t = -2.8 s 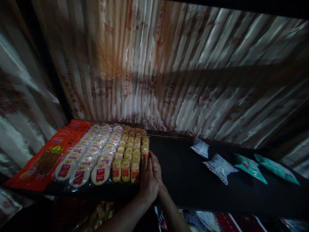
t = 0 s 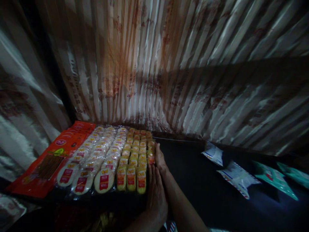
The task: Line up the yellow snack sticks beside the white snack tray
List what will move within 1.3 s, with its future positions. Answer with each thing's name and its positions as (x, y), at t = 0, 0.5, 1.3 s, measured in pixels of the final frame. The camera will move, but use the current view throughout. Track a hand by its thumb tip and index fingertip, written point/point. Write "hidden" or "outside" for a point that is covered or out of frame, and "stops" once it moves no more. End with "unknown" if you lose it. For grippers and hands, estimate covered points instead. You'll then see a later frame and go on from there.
left hand: (159, 185)/(156, 169) (161, 188)/(160, 171) outside/(156, 217)

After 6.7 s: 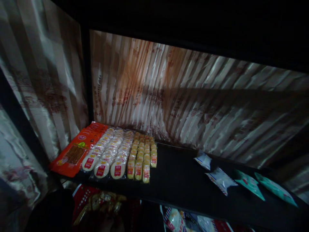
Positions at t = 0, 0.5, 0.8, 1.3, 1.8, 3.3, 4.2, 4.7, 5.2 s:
yellow snack stick with red label: hidden (118, 211) (119, 216) (113, 225) (112, 220) (107, 224) (106, 227) (104, 229) (102, 231)

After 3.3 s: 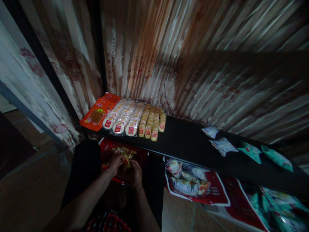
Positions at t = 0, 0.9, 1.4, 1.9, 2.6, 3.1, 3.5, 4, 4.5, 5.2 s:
yellow snack stick with red label: (126, 160) (125, 162) (124, 163) (123, 164) (127, 159) (134, 158) (137, 156) (146, 155) (155, 153) (166, 146)
left hand: (124, 157)/(124, 156) (123, 157)/(124, 156) (123, 156)/(125, 155) (124, 157)/(123, 156) (126, 156)/(125, 153) (134, 156)/(133, 155) (135, 154)/(134, 153) (143, 157)/(144, 156) (150, 158)/(154, 155) (161, 152)/(164, 146)

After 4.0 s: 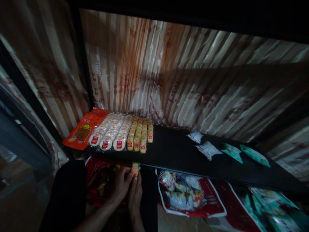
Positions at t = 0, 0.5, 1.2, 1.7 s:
yellow snack stick with red label: (135, 170) (144, 166) (154, 157) (156, 150)
left hand: (131, 173)/(133, 171) (139, 172)/(142, 169) (149, 164)/(152, 158) (152, 161)/(154, 152)
right hand: (136, 177)/(137, 170) (146, 172)/(144, 168) (154, 162)/(156, 158) (156, 155)/(157, 152)

